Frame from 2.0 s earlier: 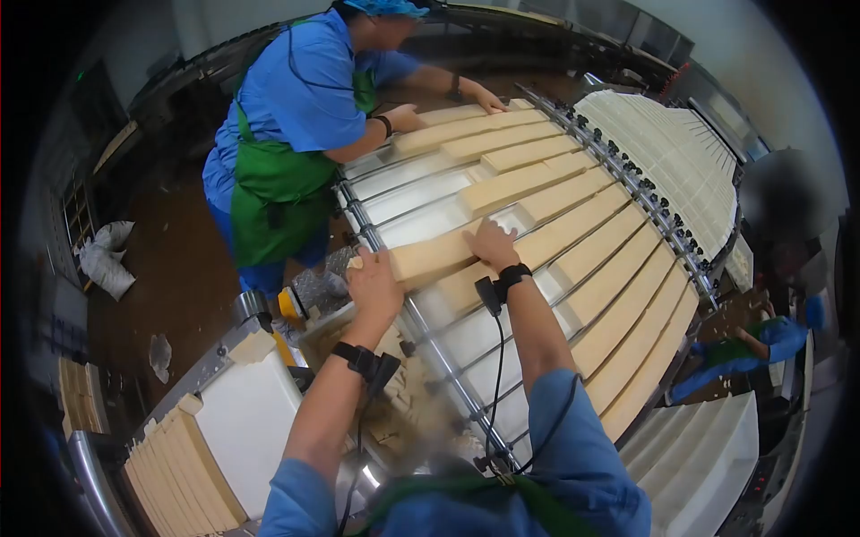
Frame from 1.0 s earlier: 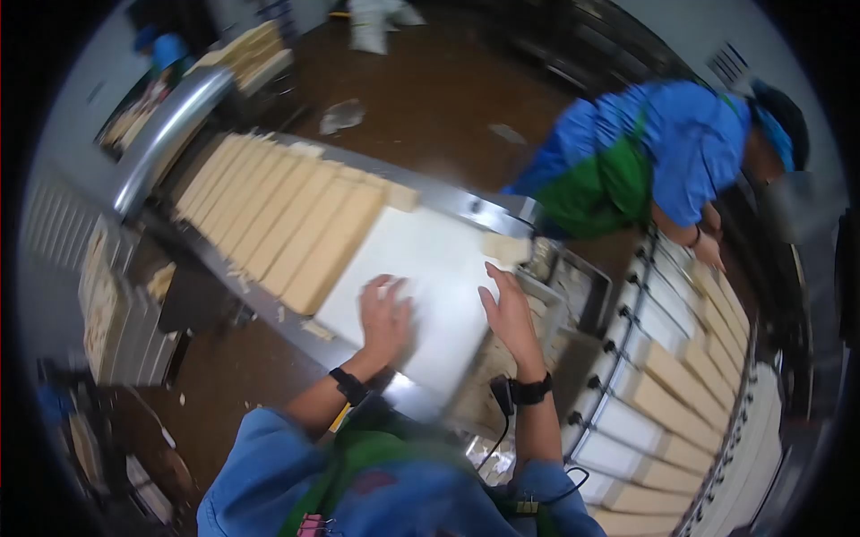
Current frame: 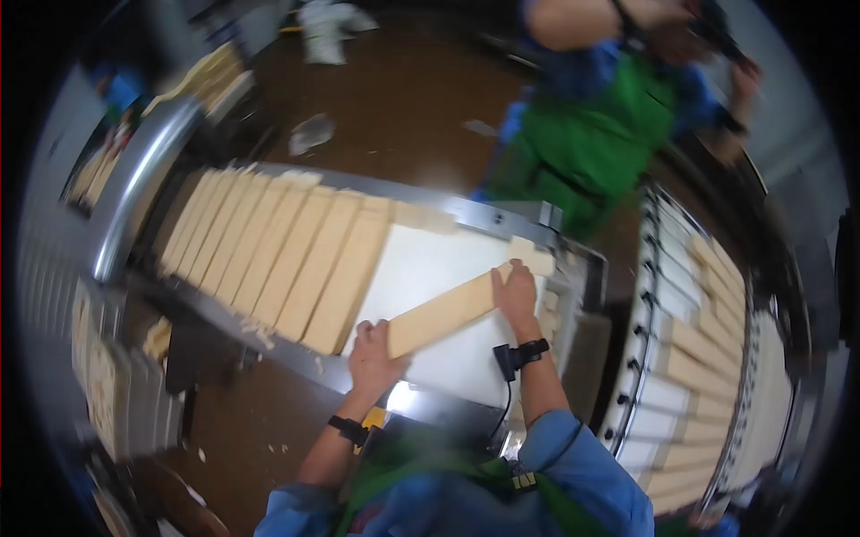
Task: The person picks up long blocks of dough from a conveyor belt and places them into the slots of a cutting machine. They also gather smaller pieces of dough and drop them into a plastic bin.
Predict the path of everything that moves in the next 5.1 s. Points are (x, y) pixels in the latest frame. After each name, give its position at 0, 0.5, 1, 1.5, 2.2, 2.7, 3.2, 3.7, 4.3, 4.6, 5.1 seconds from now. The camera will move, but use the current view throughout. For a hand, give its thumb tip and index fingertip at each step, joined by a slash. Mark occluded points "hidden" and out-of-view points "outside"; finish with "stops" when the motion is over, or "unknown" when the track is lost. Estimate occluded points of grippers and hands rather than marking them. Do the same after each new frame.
long dough block: (443, 313) (569, 365) (663, 394) (674, 398) (688, 401) stops
long dough block: (347, 278) (347, 278) (347, 278) (347, 278) (347, 278) (387, 290) (400, 299) (478, 343) (657, 429) (672, 433) (677, 434)
left hand: (405, 359)/(384, 321) (519, 377)/(529, 344) (663, 407)/(680, 378) (660, 388)/(674, 367) (372, 367)/(337, 356) (386, 354)/(349, 332) (393, 359)/(360, 332) (438, 375)/(431, 336) (637, 444)/(663, 415) (655, 436)/(670, 409) (640, 423)/(658, 401)
right hand: (493, 270)/(509, 265) (627, 364)/(642, 363) (689, 396)/(697, 400) (672, 405)/(688, 398) (438, 266)/(440, 242) (397, 234)/(406, 218) (421, 244)/(434, 230) (525, 331)/(542, 327) (684, 421)/(683, 423) (677, 430)/(692, 429) (642, 432)/(666, 421)

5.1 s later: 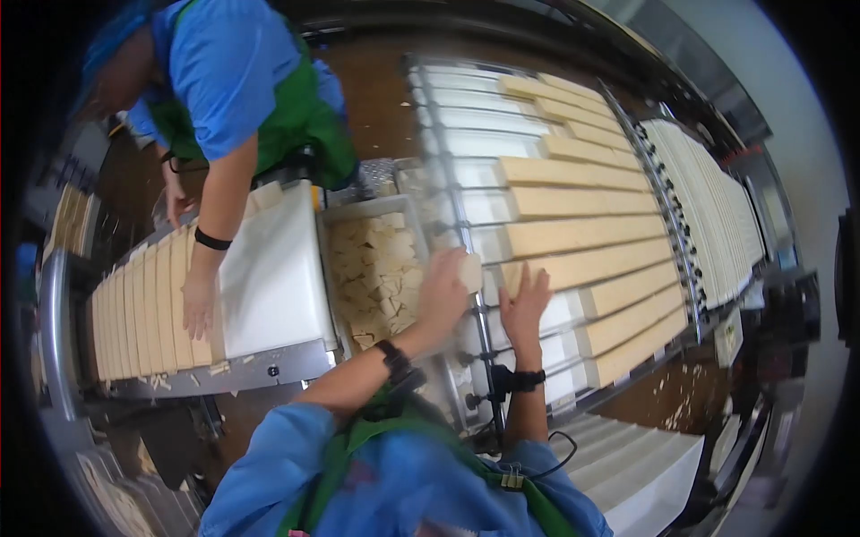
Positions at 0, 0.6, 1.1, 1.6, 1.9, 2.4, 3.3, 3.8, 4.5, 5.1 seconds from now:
long dough block: (554, 273) (561, 257) (561, 257) (561, 257) (561, 257) (561, 257) (561, 257) (561, 257) hidden hidden
long dough block: (179, 298) (179, 298) (187, 301) (189, 298) (237, 291) (365, 287) (578, 312) (569, 314) (561, 314) (561, 314)
long dough block: (150, 309) (150, 309) (150, 309) (150, 309) (150, 309) (150, 309) (150, 309) (150, 309) (150, 309) (176, 303)
left hand: (457, 282)/(462, 246) (191, 379)/(177, 379) (194, 349)/(171, 347) (199, 342)/(175, 339) (220, 338)/(199, 315) (315, 321)/(299, 282) (499, 332)/(520, 299) (344, 319)/(340, 289) (187, 361)/(169, 364) (194, 344)/(170, 343)
right hand: (503, 291)/(527, 264) (193, 334)/(170, 309) (178, 254)/(182, 235) (185, 250)/(186, 233) (258, 240)/(275, 230) (435, 266)/(454, 259) (502, 328)/(527, 304) (467, 305)/(495, 280) (162, 317)/(153, 297) (173, 252)/(176, 238)

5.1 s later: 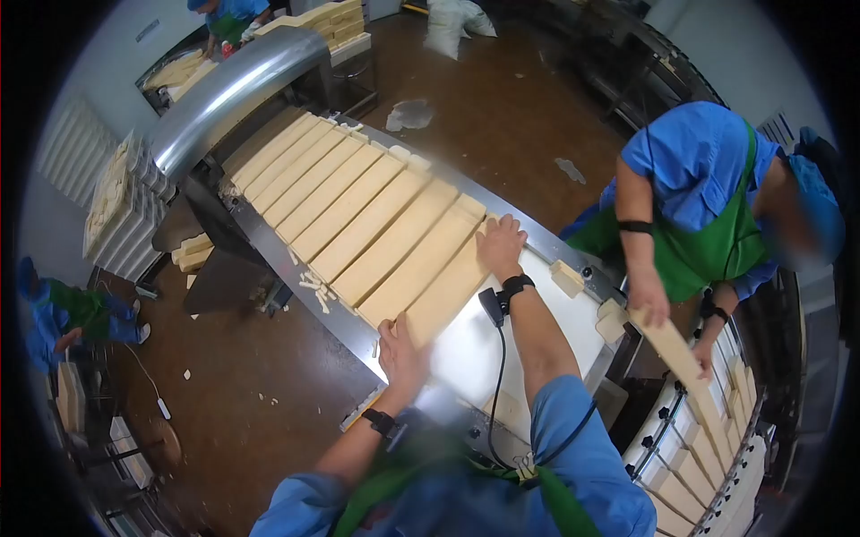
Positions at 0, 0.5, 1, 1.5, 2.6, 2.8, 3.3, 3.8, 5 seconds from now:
long dough block: (446, 289) (509, 345) (574, 424) outside outside stops
long dough block: (392, 242) (392, 242) (392, 242) (392, 242) (392, 242) (392, 242) (392, 242) (435, 279) (595, 469)
left hand: (430, 345)/(402, 315) (464, 373)/(461, 331) (525, 420)/(547, 392) outside (583, 485)/(598, 470) (558, 462)/(566, 457) (400, 352)/(373, 332) (416, 336)/(387, 307) (570, 462)/(602, 442)
right hand: (478, 235)/(492, 226) (563, 322)/(576, 327) (614, 442)/(626, 444) outside outside (605, 520)/(634, 506) (461, 351)/(477, 313) (468, 234)/(484, 222) (630, 497)/(637, 501)

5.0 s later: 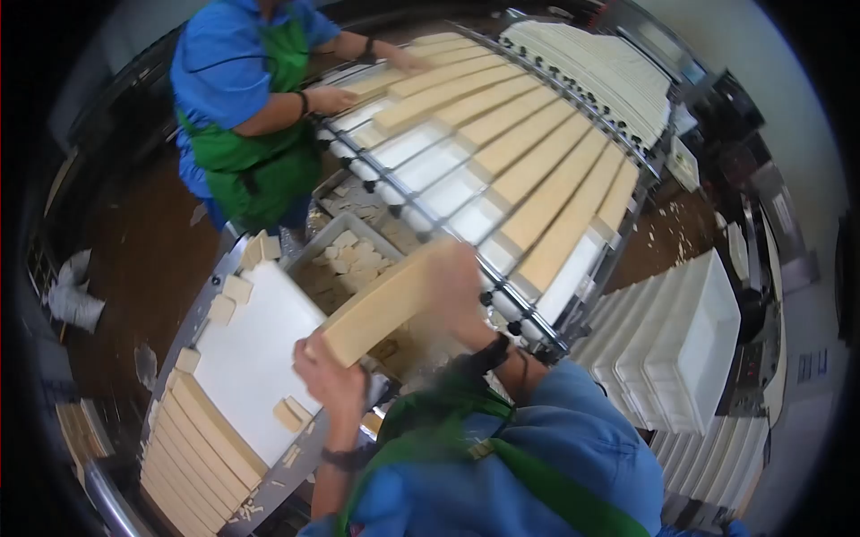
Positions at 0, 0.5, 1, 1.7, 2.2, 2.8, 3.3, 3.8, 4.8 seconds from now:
long dough block: (383, 306) (566, 296) (589, 263) (594, 249) stops
long dough block: (202, 450) (202, 450) (202, 450) (202, 450) (202, 450) (211, 439) (216, 425) (256, 371) (426, 158)
left hand: (346, 357)/(317, 328) (565, 345)/(546, 308) (565, 302)/(546, 286) (456, 317)/(441, 300) (289, 432)/(278, 431) (250, 465)/(231, 481) (248, 456)/(230, 469) (276, 421)/(242, 415) (404, 165)/(393, 140)
right hand: (432, 259)/(446, 244) (589, 243)/(588, 239) (578, 283)/(589, 260) (553, 302)/(565, 264) (412, 300)/(397, 259) (186, 405)/(173, 388) (191, 384)/(184, 367) (257, 329)/(262, 306) (430, 150)/(446, 138)

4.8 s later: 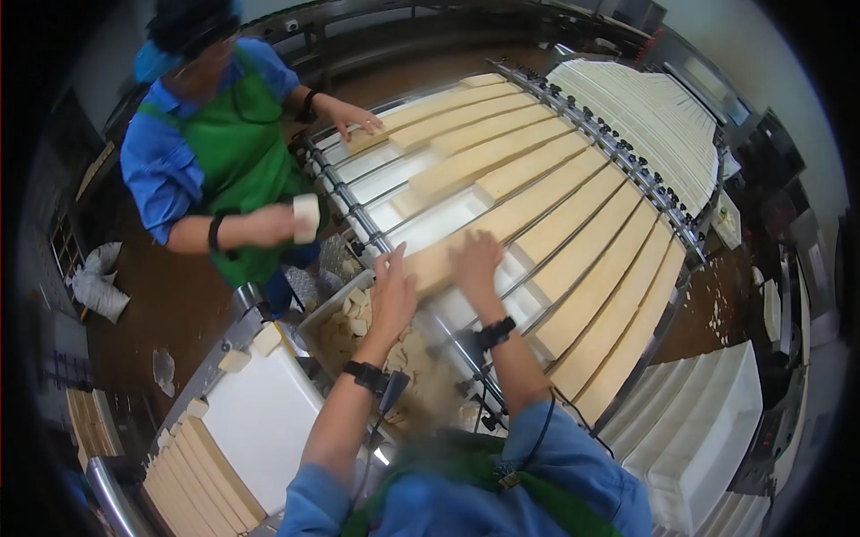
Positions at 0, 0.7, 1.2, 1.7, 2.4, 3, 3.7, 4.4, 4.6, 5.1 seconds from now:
long dough block: (443, 259) (455, 254) (481, 250) (482, 240) stops
long dough block: (199, 481) (199, 481) (199, 481) (199, 481) (199, 481) (199, 481) (199, 481) (199, 481) (237, 449) (257, 440)
small dough piece: hidden (384, 314) (351, 376) hidden hidden hidden hidden hidden hidden hidden
small dough piece: hidden (542, 396) (542, 396) (511, 350) (566, 402) (564, 406) (575, 389) hidden hidden hidden
left hand: (412, 279)/(402, 246) (374, 320)/(370, 293) (345, 377)/(334, 352) (364, 420)/(360, 396) (372, 453)/(374, 437) (372, 456)/(372, 442) (372, 453)/(374, 442) (252, 506)/(241, 520) (259, 505)/(240, 514) (264, 495)/(239, 497)
right hand: (449, 248)/(470, 232) (407, 287)/(424, 269) (415, 277)/(422, 266) (519, 387)/(538, 364) (563, 427)/(591, 413) (567, 443)/(587, 416) (567, 417)/(598, 392) (278, 424)/(257, 403) (206, 436)/(192, 425) (217, 416)/(211, 396)

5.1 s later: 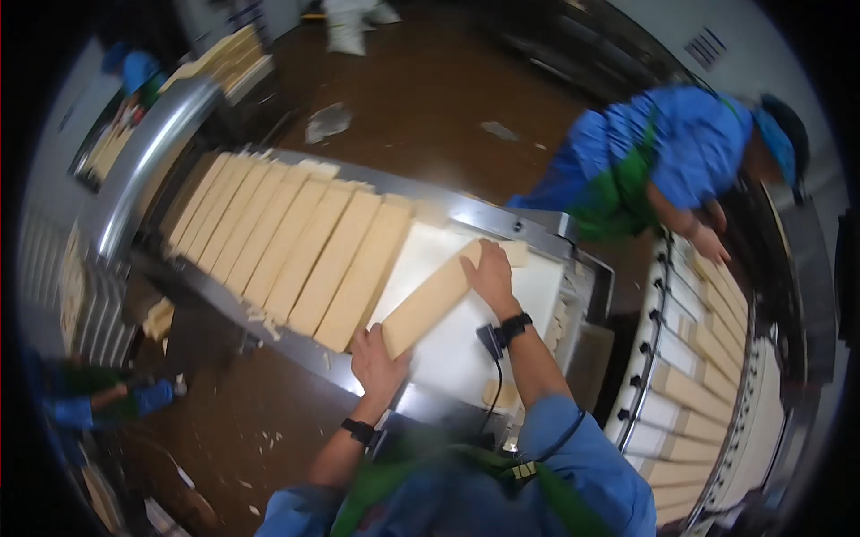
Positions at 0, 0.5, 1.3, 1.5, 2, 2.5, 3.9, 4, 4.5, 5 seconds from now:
long dough block: (433, 301) (521, 353) (667, 413) (685, 423) (688, 425) (689, 416) stops
left hand: (405, 353)/(377, 324) (455, 374)/(455, 337) (665, 414)/(682, 397) (664, 411)/(683, 402) (628, 402)/(652, 389) (555, 429)/(565, 427) (529, 435)/(541, 427) (528, 436)/(539, 428) (378, 391)/(361, 379) (354, 342)/(327, 328)
right hand: (460, 256)/(475, 239) (560, 341)/(581, 335) (678, 410)/(689, 417) (654, 402)/(667, 398) (649, 409)/(662, 400) (653, 408)/(663, 403) (647, 403)/(667, 387) (647, 401)/(665, 387) (553, 392)/(561, 371) (377, 261)/(381, 241)

